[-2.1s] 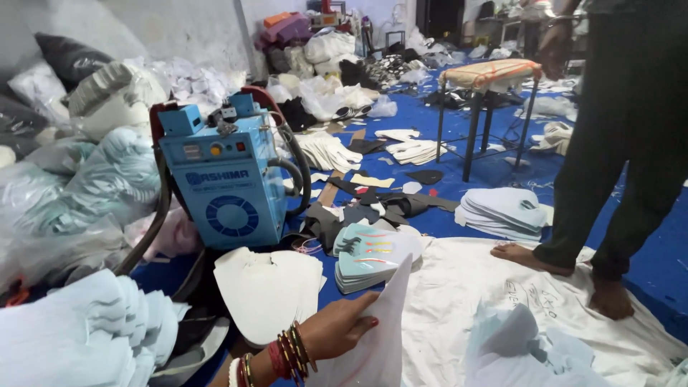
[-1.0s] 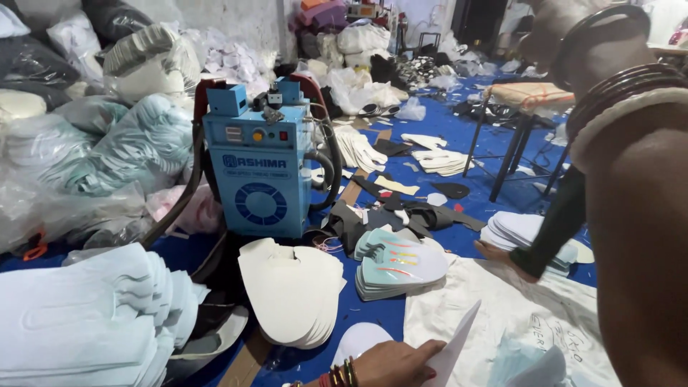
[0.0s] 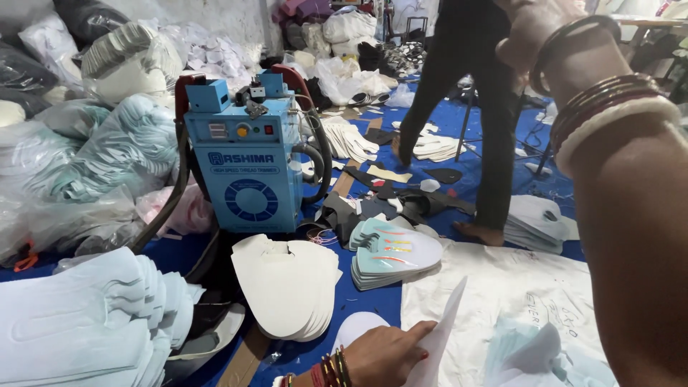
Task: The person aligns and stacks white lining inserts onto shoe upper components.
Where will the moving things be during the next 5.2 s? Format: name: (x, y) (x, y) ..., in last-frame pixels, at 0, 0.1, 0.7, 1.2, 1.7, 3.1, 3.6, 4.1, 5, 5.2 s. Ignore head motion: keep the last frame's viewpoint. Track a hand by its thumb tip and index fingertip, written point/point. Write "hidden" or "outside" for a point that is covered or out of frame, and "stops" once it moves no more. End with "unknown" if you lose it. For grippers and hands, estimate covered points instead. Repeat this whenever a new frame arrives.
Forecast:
white and mint shoe upper: (439, 339) (438, 337) (410, 340) (413, 358) (414, 335) (415, 344) (412, 343) (408, 305) (422, 329) (422, 328)
left hand: (425, 359)/(431, 325) (424, 359)/(431, 324) (410, 338)/(417, 304) (413, 346)/(417, 313) (413, 349)/(416, 311) (413, 343)/(417, 309) (409, 345)/(414, 311) (378, 332)/(391, 316) (405, 349)/(412, 317) (406, 349)/(413, 317)
right hand: (512, 54)/(508, 22) (508, 68)/(502, 21) (466, 281)/(475, 296) (462, 324)/(470, 321) (443, 307)/(453, 319) (461, 321)/(470, 319) (458, 322)/(466, 320) (445, 319)/(454, 314) (459, 326)/(467, 324) (460, 328)/(469, 327)

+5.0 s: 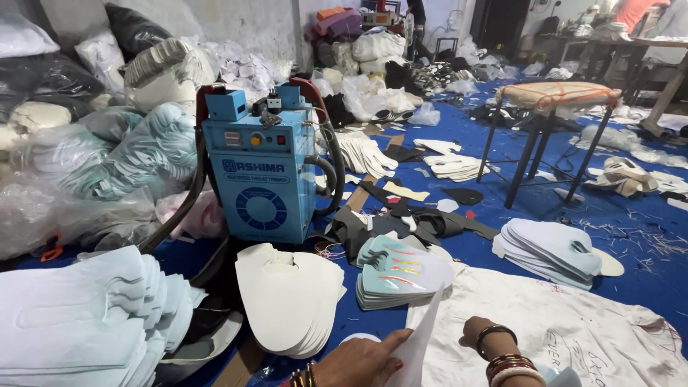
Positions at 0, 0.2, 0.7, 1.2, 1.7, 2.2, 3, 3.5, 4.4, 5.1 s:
white and mint shoe upper: (419, 344) (419, 343) (419, 341) (413, 337) (404, 348) (370, 366) outside (350, 386) stops
left hand: (396, 366)/(405, 332) (397, 366)/(406, 331) (396, 366)/(403, 332) (395, 365)/(402, 330) (386, 347)/(392, 307) (322, 343)/(320, 326) outside outside outside/(375, 370) (342, 380)/(345, 369)
right hand: (462, 342)/(471, 340) (463, 344)/(473, 343) (462, 342)/(471, 339) (463, 340)/(473, 337) (446, 302)/(427, 319) (418, 362)/(409, 352) outside outside outside outside

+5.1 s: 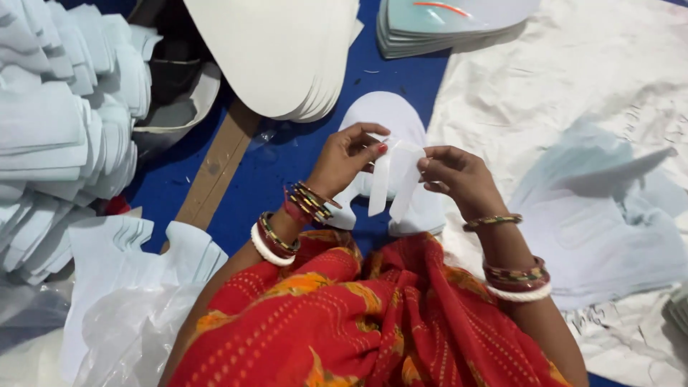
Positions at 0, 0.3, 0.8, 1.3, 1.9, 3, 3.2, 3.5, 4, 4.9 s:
white U-shaped lining insert: (396, 172) (379, 161) (380, 151) (380, 150) hidden (392, 143) stops
left hand: (384, 148)/(388, 136) (372, 146)/(374, 139) (374, 143)/(374, 137) (375, 143)/(376, 139) (381, 173)/(383, 138) unknown
right hand: (424, 164)/(421, 160) (400, 152)/(402, 148) (398, 147)/(397, 141) (397, 148)/(396, 142) (393, 170)/(401, 138) unknown

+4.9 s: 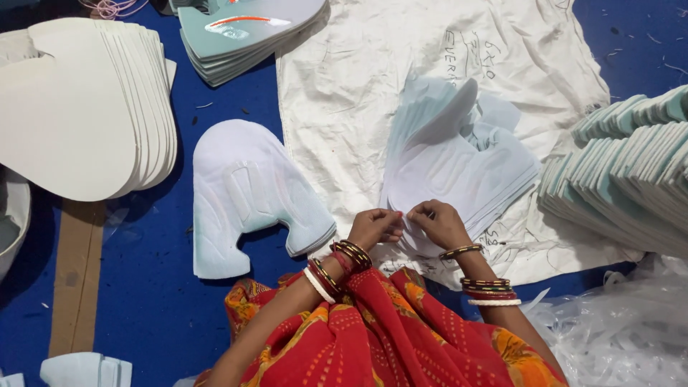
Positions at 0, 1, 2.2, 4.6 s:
white and mint shoe upper: (460, 163) (457, 170) (467, 166) (431, 66)
left hand: (394, 214)/(400, 220) (405, 237)/(407, 220) (407, 213)/(405, 215) (393, 223)/(344, 114)
right hand: (411, 216)/(414, 217) (427, 207)/(431, 208) (431, 198)/(434, 199) unknown

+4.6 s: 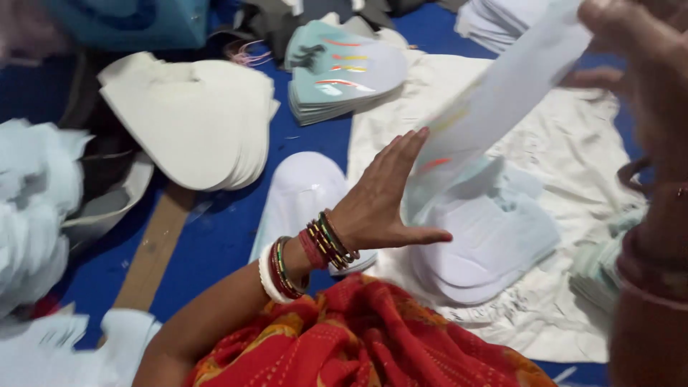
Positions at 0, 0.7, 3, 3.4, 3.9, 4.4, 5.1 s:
white and mint shoe upper: (489, 113) (327, 197) (313, 189) stops
white U-shaped lining insert: hidden hidden (606, 339) (397, 211) (296, 201) (296, 216) (301, 193)
left hand: (439, 225)/(419, 132) (301, 205)/(310, 168) (240, 194)/(242, 185) (349, 231)/(350, 221) (296, 208)/(285, 194) (295, 218)/(302, 207) (296, 185)/(297, 178)

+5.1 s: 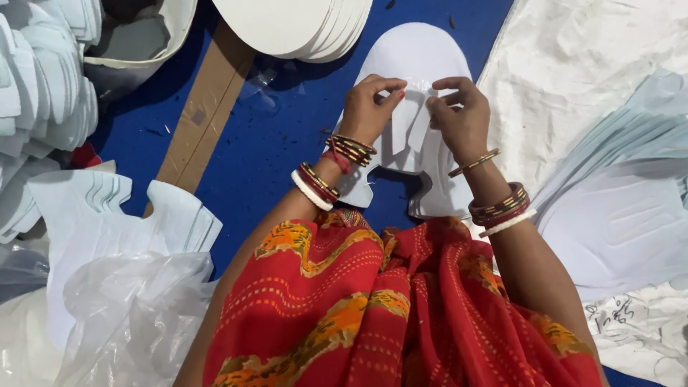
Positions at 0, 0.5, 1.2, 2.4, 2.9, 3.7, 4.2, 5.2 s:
white U-shaped lining insert: (412, 113) (411, 116) (410, 113) (466, 117) stops
white and mint shoe upper: (629, 220) (629, 220) (629, 220) (629, 220) (629, 220) (629, 220) (661, 210) outside
left hand: (404, 94)/(407, 84) (406, 94)/(407, 87) (397, 107)/(404, 87) (428, 159)/(441, 142) (520, 205)/(517, 197) (523, 213)/(521, 211) (544, 238)/(567, 221) (543, 262)/(567, 238)
right hand: (432, 99)/(436, 87) (435, 101)/(430, 90) (427, 119)/(430, 98) (552, 222)/(577, 215) (537, 236)/(554, 234) (541, 235)/(553, 236) (650, 249)/(656, 253) outside

